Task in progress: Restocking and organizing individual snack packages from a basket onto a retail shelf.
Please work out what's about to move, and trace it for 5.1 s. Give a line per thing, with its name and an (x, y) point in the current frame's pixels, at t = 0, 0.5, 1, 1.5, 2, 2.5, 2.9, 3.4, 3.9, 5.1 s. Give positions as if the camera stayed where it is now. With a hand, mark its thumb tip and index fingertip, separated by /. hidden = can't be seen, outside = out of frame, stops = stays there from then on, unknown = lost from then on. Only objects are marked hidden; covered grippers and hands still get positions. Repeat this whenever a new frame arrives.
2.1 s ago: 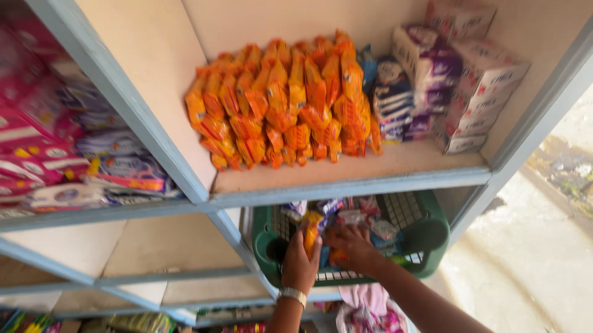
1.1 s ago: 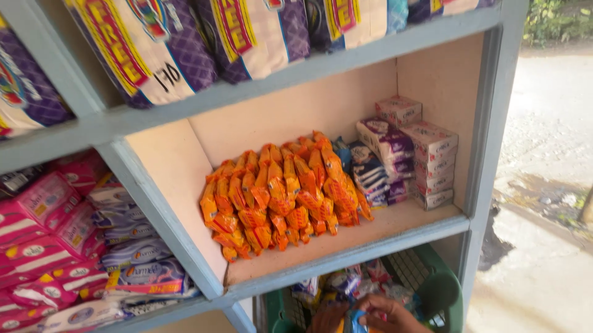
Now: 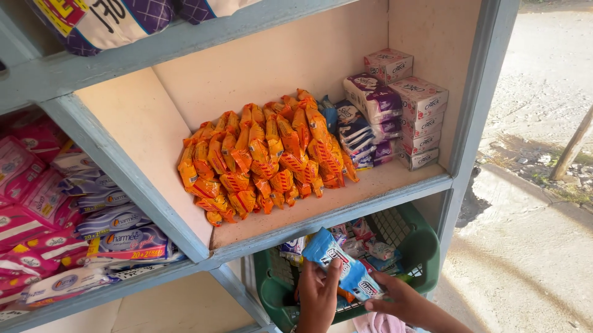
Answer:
blue Bioderm packets: (341, 265) (359, 275) (364, 272) (335, 232) (242, 146) (211, 121) (208, 119) (209, 115) (205, 113) (193, 130)
left hand: (337, 261)/(331, 252) (349, 268)/(333, 247) (355, 280)/(350, 258) (333, 265)/(307, 223) (239, 171)/(220, 142) (205, 122)/(195, 117) (196, 119)/(193, 120) (188, 114)/(191, 120) (190, 115)/(190, 115) (335, 253)/(343, 247)
right hand: (367, 301)/(365, 279) (388, 289)/(383, 272) (381, 300)/(388, 256) (357, 265)/(358, 222) (266, 168)/(264, 133) (212, 128)/(214, 106) (214, 134)/(209, 108) (207, 128)/(201, 107) (210, 129)/(205, 106) (359, 270)/(351, 257)

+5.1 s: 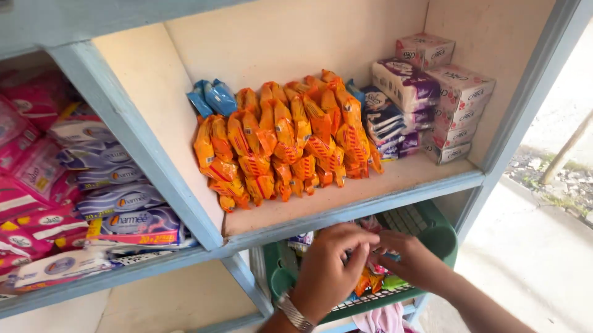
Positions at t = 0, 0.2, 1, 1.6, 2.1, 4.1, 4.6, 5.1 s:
orange packets: (368, 281) (368, 281) (337, 260) (347, 257) (366, 263) hidden hidden (366, 248)
left hand: (363, 240)/(370, 234) (357, 269)/(359, 262) (324, 271)/(312, 250) (320, 266)/(314, 254) (360, 282)/(344, 263) unknown
right hand: (376, 258)/(368, 244) (379, 267)/(372, 261) (358, 281)/(347, 257) (368, 259)/(367, 249) (372, 263)/(364, 253) unknown

